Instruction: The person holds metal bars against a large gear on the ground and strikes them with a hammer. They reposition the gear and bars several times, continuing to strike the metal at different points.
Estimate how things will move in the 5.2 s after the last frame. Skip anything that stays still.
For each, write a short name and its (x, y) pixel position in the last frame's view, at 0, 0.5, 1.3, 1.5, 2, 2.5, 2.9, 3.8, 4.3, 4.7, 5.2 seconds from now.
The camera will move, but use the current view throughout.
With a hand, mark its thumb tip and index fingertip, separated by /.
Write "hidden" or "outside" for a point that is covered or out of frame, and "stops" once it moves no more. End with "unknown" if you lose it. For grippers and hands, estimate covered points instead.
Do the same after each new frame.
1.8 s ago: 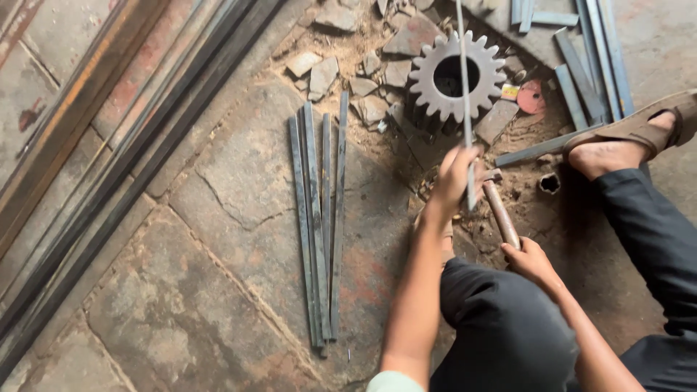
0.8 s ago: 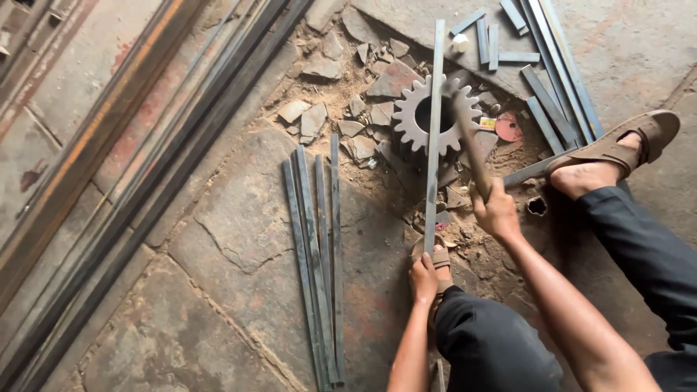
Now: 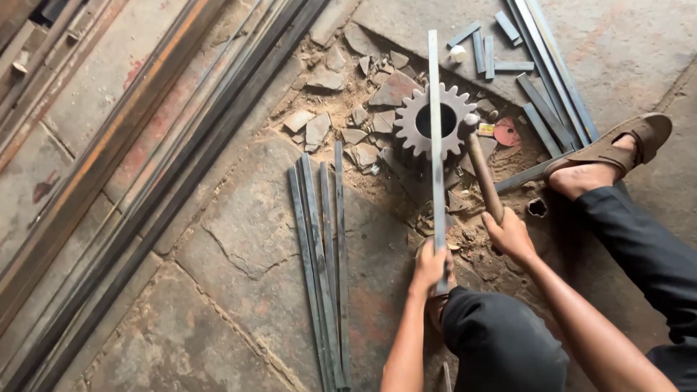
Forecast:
wooden-handled hammer: (485, 177) (486, 215) (515, 108) (481, 144) (598, 67) (490, 167) (492, 211) (487, 153) (473, 132) (536, 98) (557, 55)
flat steel bar: (437, 158) (462, 116) (431, 123) (438, 115) (438, 143) (435, 139) (456, 130) (436, 97) (445, 88) (443, 114) (426, 166)
left hand: (443, 246)/(445, 248) (476, 151)/(488, 154) (417, 233)/(414, 240) (420, 233)/(416, 238) (413, 254)/(409, 260) (429, 239)/(431, 239) (468, 183)/(479, 182) (423, 209)/(420, 206) (415, 199)/(411, 204) (413, 227)/(408, 231) (398, 275)/(393, 279)
right hand: (485, 210)/(494, 217) (480, 234)/(491, 243) (503, 181)/(507, 181) (485, 174)/(494, 170) (504, 151)/(501, 142) (494, 208)/(505, 215) (488, 234)/(497, 237) (501, 204)/(503, 212) (483, 179)/(494, 174) (499, 158)/(516, 142) (509, 155)/(507, 147)

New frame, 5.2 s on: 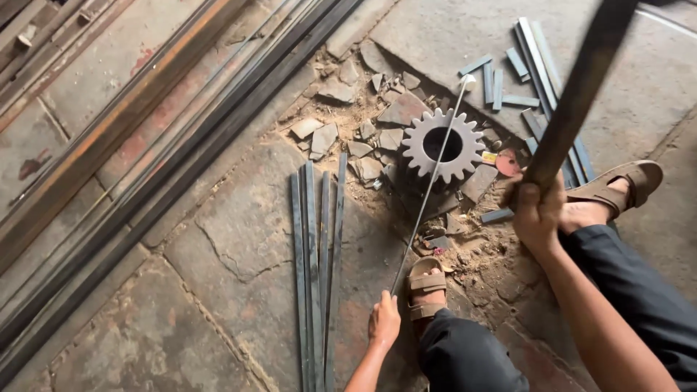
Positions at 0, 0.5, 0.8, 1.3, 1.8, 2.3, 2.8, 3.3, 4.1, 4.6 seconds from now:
wooden-handled hammer: (574, 98) (516, 171) (482, 211) (502, 259) (502, 266) (485, 246) (488, 185) (502, 135) (493, 180) (490, 234)
flat steel bar: (429, 188) (427, 183) (450, 177) (472, 154) (468, 151) (449, 176) (452, 108) (463, 106) (449, 140) (461, 134)
left hand: (394, 294)/(389, 299) (398, 293)/(395, 289) (446, 249)/(452, 240) (479, 181)/(497, 195) (469, 174)/(492, 189) (448, 238)/(462, 230) (433, 204)/(423, 213) (434, 203)/(423, 214) (426, 238)/(413, 244) (480, 199)/(475, 191)
right hand: (524, 184)/(519, 177) (508, 217)/(512, 229) (486, 252)/(494, 261) (491, 270)/(500, 280) (491, 272)/(499, 280) (488, 280)/(493, 284) (497, 232)/(497, 241) (498, 192)/(500, 201) (491, 220)/(498, 226) (485, 263)/(494, 265)

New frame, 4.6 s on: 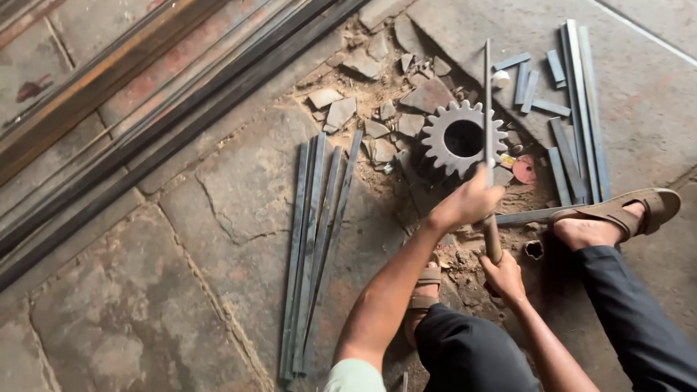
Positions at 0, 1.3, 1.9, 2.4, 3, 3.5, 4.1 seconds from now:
wooden-handled hammer: (491, 231) (484, 178) (511, 180) (482, 215) (493, 220) (513, 134) (524, 275)
flat steel bar: (488, 122) (462, 140) (457, 159) (490, 160) (472, 159) (449, 195) (450, 214)
left hand: (496, 191)/(490, 183) (422, 246)/(406, 252) (426, 262)/(422, 267) (489, 211)/(503, 231) (465, 229)/(471, 247) (407, 301)/(414, 321) (413, 315)/(413, 310)
right hand: (481, 258)/(489, 262) (482, 220)/(493, 217) (497, 226)/(507, 233) (477, 269)/(486, 266) (486, 257)/(491, 266) (495, 194)/(499, 188) (519, 313)/(537, 303)

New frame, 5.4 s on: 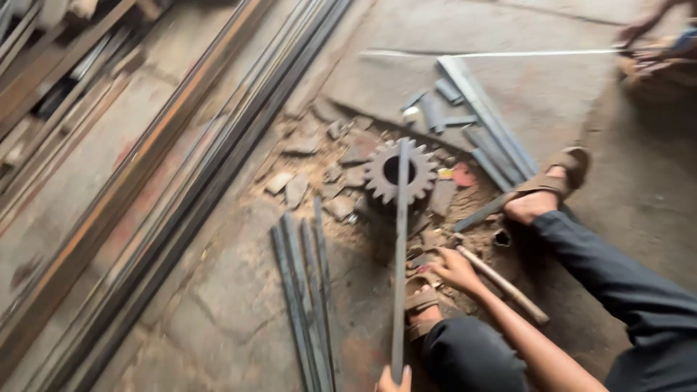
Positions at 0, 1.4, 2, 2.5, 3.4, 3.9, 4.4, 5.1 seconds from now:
wooden-handled hammer: (497, 280) (444, 166) (435, 148) (414, 195) (445, 236) (444, 231) (439, 162) (448, 223)
flat steel bar: (401, 261) (399, 253) (403, 267) (406, 264) (420, 206) (411, 222) (411, 247) (420, 190)
left hand: (407, 362)/(398, 362) (401, 366)/(417, 383) (411, 382)/outside (413, 371)/(422, 389) (426, 237)/(443, 250) (422, 286)/(432, 289) (417, 368)/(421, 381) (430, 247)/(442, 255)
right hand: (433, 264)/(438, 246) (462, 224)/(463, 222) (433, 205)/(437, 201) (435, 239)/(447, 230) (459, 273)/(467, 270) (457, 264)/(462, 267) (439, 216)/(448, 209) (454, 259)/(466, 264)

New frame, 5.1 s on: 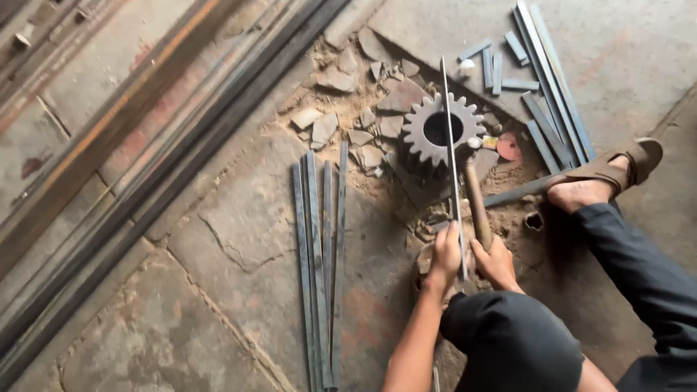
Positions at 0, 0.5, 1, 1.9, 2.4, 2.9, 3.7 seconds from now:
wooden-handled hammer: (477, 205) (482, 221) (486, 248) (480, 203) (478, 149) (478, 151) (492, 266)
flat steel bar: (453, 163) (458, 152) (463, 146) (442, 141) (444, 138) (449, 220) (393, 214)
left hand: (453, 226)/(463, 237) (467, 182)/(485, 199) (462, 168)/(488, 182) (437, 255)/(436, 255) (417, 257)/(414, 260) (402, 333)/(393, 326) (358, 352)/(329, 337)
right hand: (474, 243)/(484, 250) (470, 262)/(483, 254) (473, 259)/(486, 263) (488, 246)/(492, 248) (480, 202)/(489, 196) (486, 203)/(497, 194) (505, 296)/(521, 291)

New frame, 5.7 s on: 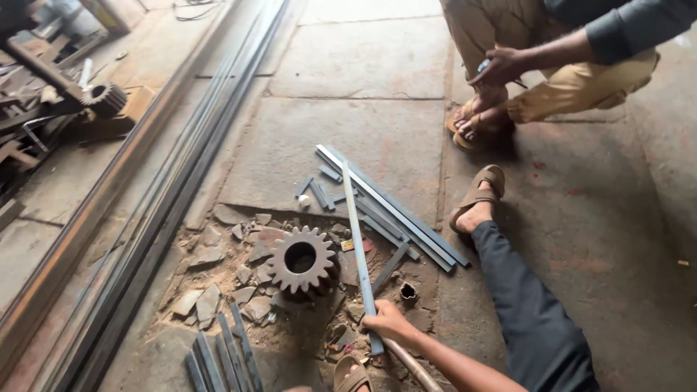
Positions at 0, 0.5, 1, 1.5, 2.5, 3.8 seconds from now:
wooden-handled hammer: (408, 364) (408, 364) (415, 391) outside (338, 248) (365, 344)
flat steel bar: (360, 256) (324, 287) (330, 315) (329, 319) (315, 317) (304, 333)
left hand: (313, 389)/(319, 380) (347, 374)/(345, 379) (352, 362)/(368, 369) (334, 330)/(355, 338) outside (332, 382)/(350, 377)
right hand: (363, 323)/(366, 323) outside outside/(439, 389) outside (350, 298)/(354, 280) (397, 366)/(402, 368)

